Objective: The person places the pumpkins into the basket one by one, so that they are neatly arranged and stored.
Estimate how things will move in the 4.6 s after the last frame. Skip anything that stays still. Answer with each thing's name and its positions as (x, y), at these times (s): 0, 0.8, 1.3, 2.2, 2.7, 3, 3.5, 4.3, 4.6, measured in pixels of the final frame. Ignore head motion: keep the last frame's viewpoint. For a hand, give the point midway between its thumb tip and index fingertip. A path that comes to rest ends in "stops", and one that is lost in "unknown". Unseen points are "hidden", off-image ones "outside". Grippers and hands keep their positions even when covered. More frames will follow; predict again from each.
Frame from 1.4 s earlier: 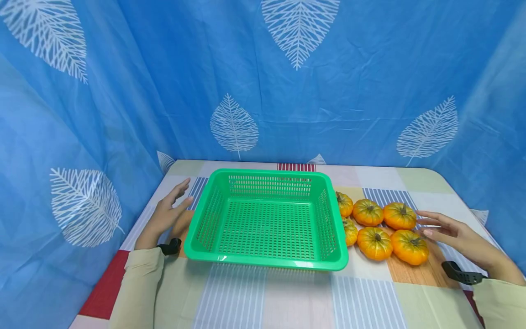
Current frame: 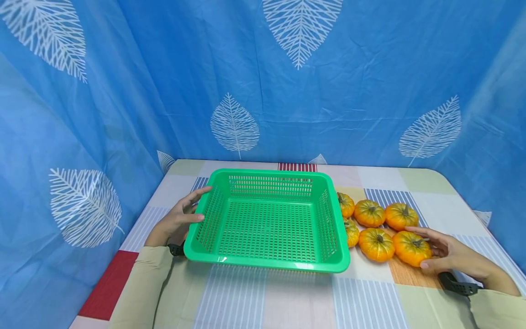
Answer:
small orange pumpkin: (412, 249) (417, 242) (416, 231) (392, 213) (370, 209) (360, 207) (347, 205) (315, 198) (301, 196)
right hand: (414, 244) (420, 241) (419, 230) (396, 211) (374, 208) (366, 206) (349, 205) (317, 196) (302, 194)

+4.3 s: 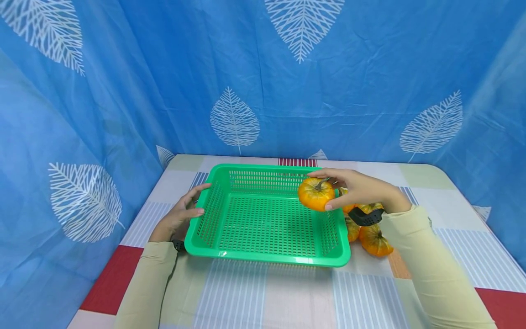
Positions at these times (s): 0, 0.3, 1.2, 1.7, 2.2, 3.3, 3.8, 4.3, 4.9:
small orange pumpkin: (316, 194) (302, 192) (273, 191) (264, 191) (253, 188) (246, 202) (239, 200) stops
right hand: (319, 191) (303, 189) (274, 188) (265, 188) (252, 186) (246, 200) (243, 198) (241, 196) (246, 193)

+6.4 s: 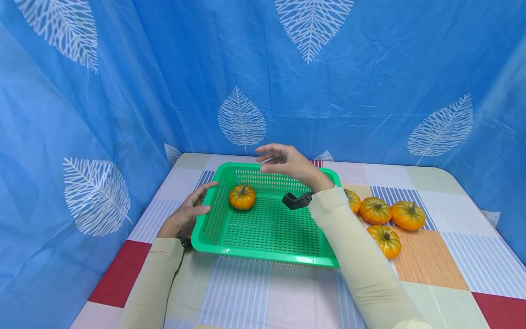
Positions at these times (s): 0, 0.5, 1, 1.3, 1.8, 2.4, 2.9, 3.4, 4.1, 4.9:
right hand: (259, 160) (269, 161) (285, 168) (294, 174) (311, 183) (330, 195) (349, 204) (372, 215) (384, 225) (387, 238)

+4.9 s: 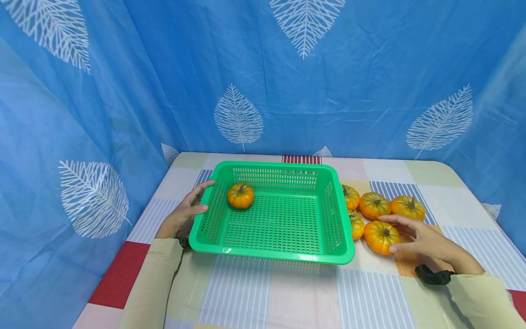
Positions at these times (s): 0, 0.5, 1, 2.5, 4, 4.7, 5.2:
small orange pumpkin: (382, 238) (382, 238) (384, 237) (371, 210) (329, 189) (303, 183) (290, 183)
right hand: (386, 233) (386, 236) (389, 233) (377, 207) (335, 186) (309, 182) (294, 182)

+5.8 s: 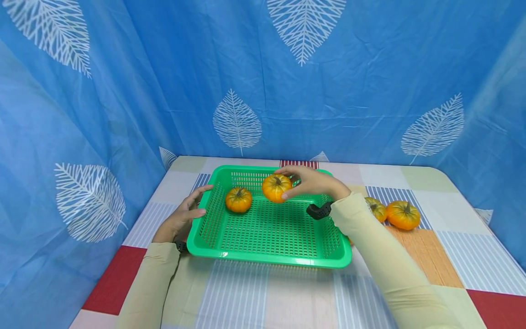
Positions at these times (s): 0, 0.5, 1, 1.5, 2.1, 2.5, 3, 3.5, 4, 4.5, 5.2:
small orange pumpkin: (278, 188) (270, 193) (269, 197) (267, 203) stops
right hand: (280, 186) (272, 190) (270, 194) (268, 200) (266, 199) (269, 196) (275, 189) (280, 185) (292, 186) (309, 189) (337, 199)

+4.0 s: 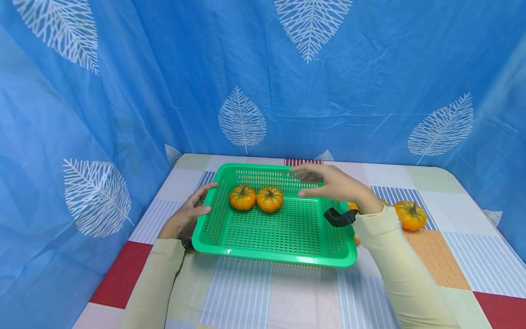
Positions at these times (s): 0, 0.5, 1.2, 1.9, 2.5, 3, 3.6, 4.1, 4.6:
small orange pumpkin: (357, 240) (357, 240) (357, 240) (357, 240) (357, 240) (357, 240) (359, 231) (361, 231) (366, 225)
right hand: (297, 185) (314, 187) (343, 198) (357, 210) (359, 220) (355, 226) (354, 228) (357, 227) (367, 223)

